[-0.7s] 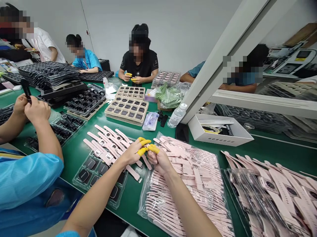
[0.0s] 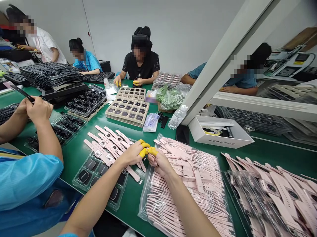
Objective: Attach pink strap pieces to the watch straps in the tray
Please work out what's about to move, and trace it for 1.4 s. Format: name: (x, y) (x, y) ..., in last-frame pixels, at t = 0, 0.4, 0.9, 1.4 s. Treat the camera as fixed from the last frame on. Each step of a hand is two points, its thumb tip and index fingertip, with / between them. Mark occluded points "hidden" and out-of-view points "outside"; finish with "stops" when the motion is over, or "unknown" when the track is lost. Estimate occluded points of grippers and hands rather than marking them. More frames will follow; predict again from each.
pink-strapped smartwatch: (145, 155) (146, 153) (142, 140) (126, 153)
left hand: (145, 151)/(151, 148) (144, 149)/(150, 145) (141, 141)/(142, 132) (114, 147)/(116, 148)
right hand: (146, 149)/(150, 155) (147, 147)/(149, 153) (147, 147)/(148, 151) (139, 163)/(136, 163)

